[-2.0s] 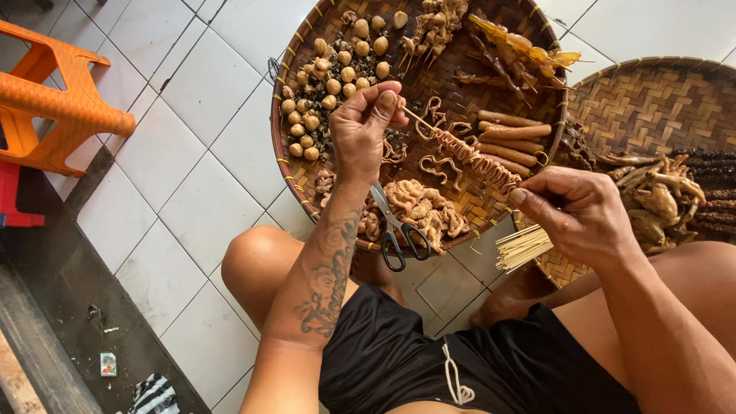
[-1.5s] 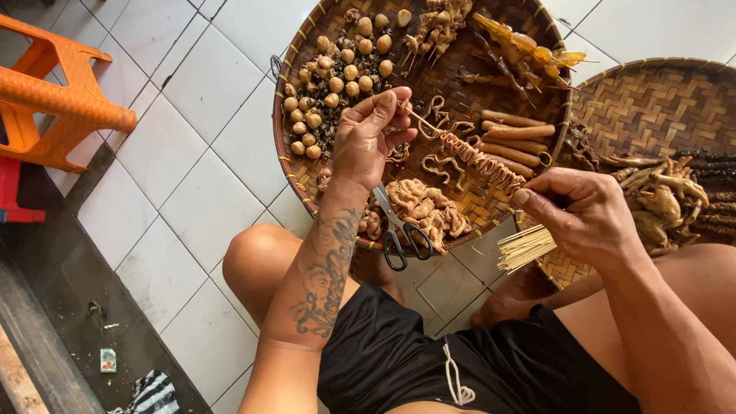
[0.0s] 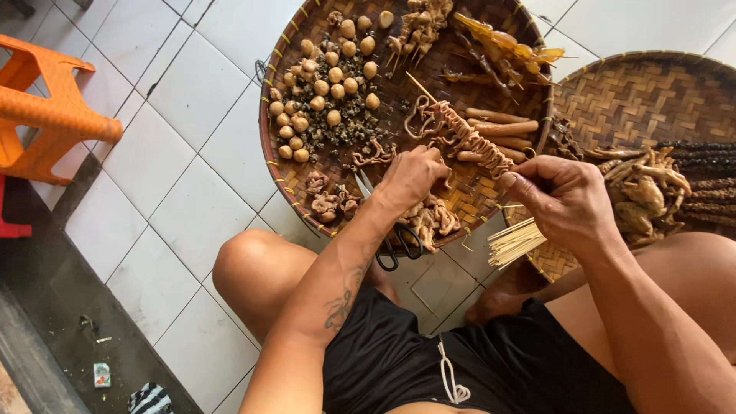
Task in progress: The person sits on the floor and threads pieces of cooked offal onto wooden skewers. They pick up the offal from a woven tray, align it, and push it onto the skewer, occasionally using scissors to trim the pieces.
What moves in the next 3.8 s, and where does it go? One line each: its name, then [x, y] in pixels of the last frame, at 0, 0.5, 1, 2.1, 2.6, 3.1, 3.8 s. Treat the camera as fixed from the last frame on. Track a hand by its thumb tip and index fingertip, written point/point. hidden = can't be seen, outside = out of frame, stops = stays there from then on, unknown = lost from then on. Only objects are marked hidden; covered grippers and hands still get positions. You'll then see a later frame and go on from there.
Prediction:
wooden skewer with coiled intestine: [466, 133] [467, 135] [447, 149] [460, 148] [458, 156] [456, 152] [463, 143]
strip of cooked intestine: [445, 181] [434, 146] [386, 134] [403, 121] [387, 114] [389, 114] [403, 113]
left hand: [443, 178]/[443, 175] [428, 122]/[435, 123] [374, 103]/[387, 93] [385, 109]/[386, 86] [384, 107]/[389, 94] [375, 106]/[384, 93] [406, 128]/[399, 88]
right hand: [502, 176]/[502, 185] [510, 181]/[513, 192] [496, 196]/[503, 204] [513, 190]/[517, 202] [512, 194]/[517, 207] [508, 189]/[514, 202] [513, 187]/[517, 199]

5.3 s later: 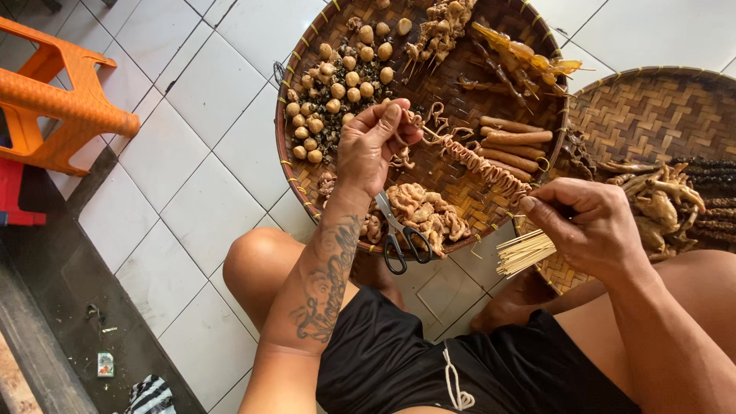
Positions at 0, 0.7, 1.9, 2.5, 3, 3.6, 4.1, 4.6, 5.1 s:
strip of cooked intestine: [408, 127] [425, 124] [415, 131] [428, 123] [423, 133] [426, 137] [430, 126] [424, 135] [423, 128]
left hand: [395, 112]/[406, 106] [413, 123]/[414, 109] [398, 114]/[412, 111] [414, 122]/[417, 107] [409, 120]/[415, 107] [412, 127]/[422, 120] [410, 124]/[413, 108] [407, 122]/[413, 109] [397, 118]/[409, 111]
right hand: [522, 202]/[529, 214] [534, 195]/[538, 207] [519, 202]/[531, 218] [535, 195]/[542, 207] [526, 209]/[537, 220] [524, 200]/[533, 214] [538, 197]/[547, 212] [526, 212]/[541, 225] [530, 197]/[539, 212]

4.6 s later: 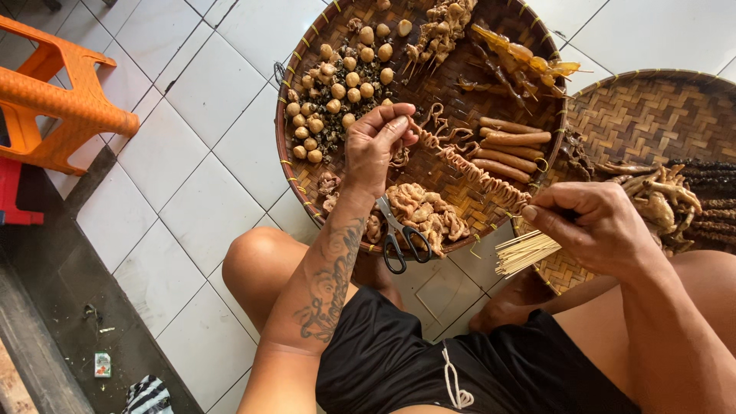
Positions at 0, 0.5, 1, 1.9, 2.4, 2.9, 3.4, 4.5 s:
wooden skewer with coiled intestine: [470, 168] [472, 158] [476, 158] [471, 174] [474, 161] [464, 166] [477, 154] [472, 162]
left hand: [406, 123]/[412, 109] [396, 118]/[408, 111] [417, 134]/[419, 109] [407, 125]/[415, 111] [405, 127]/[413, 112] [425, 137]/[422, 120] [414, 129]/[416, 117] [408, 128]/[415, 120]
right hand: [525, 212]/[539, 224] [528, 197]/[537, 212] [526, 198]/[532, 209] [526, 214]/[542, 228] [528, 197]/[536, 212] [514, 202]/[526, 217] [531, 195]/[538, 207] [527, 197]/[537, 212]

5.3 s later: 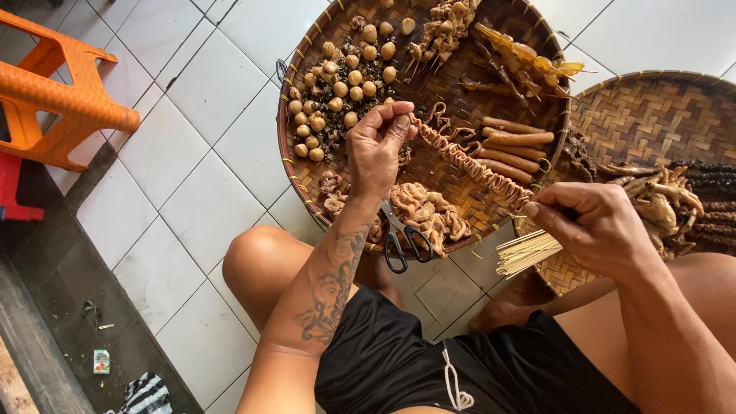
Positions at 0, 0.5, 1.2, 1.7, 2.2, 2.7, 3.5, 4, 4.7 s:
wooden skewer with coiled intestine: [469, 164] [476, 156] [468, 159] [461, 160] [448, 156] [378, 165] [384, 170] [407, 182] [428, 167]
black-handled scissors: [394, 224] [394, 224] [394, 224] [394, 224] [394, 224] [392, 226] [450, 196] [466, 193] [459, 194]
left hand: [407, 119]/[411, 108] [404, 122]/[410, 110] [404, 119]/[411, 109] [421, 129]/[427, 125] [419, 123]/[429, 130] [390, 135]/[389, 140] [388, 144]/[397, 141] [415, 164]/[424, 164] [420, 144]/[424, 138]
right hand: [527, 207]/[538, 223] [531, 194]/[537, 212] [519, 197]/[521, 209] [510, 202]/[511, 210] [487, 204]/[484, 212] [402, 249]/[414, 246] [454, 216]/[453, 235] [470, 219]/[470, 232] [467, 214]/[462, 209]

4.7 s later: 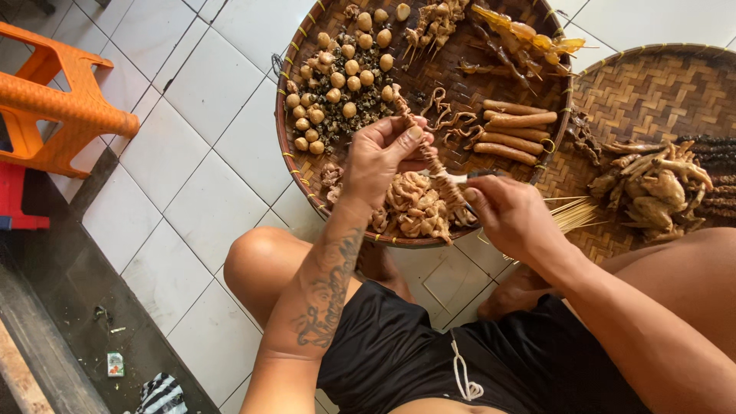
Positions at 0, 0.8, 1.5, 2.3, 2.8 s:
wooden skewer with coiled intestine: [429, 153] [429, 142] [425, 147] [434, 151] [468, 138]
black-handled scissors: [462, 179] [447, 175] stops
left hand: [420, 130]/[424, 124] [409, 118]/[413, 110] [360, 99]/[363, 88] [374, 106]/[383, 102] [399, 100]/[413, 94]
right hand: [471, 199]/[465, 194] [475, 197]/[474, 203] [481, 197]/[478, 203] [483, 194]/[482, 199] [524, 181]/[524, 187]

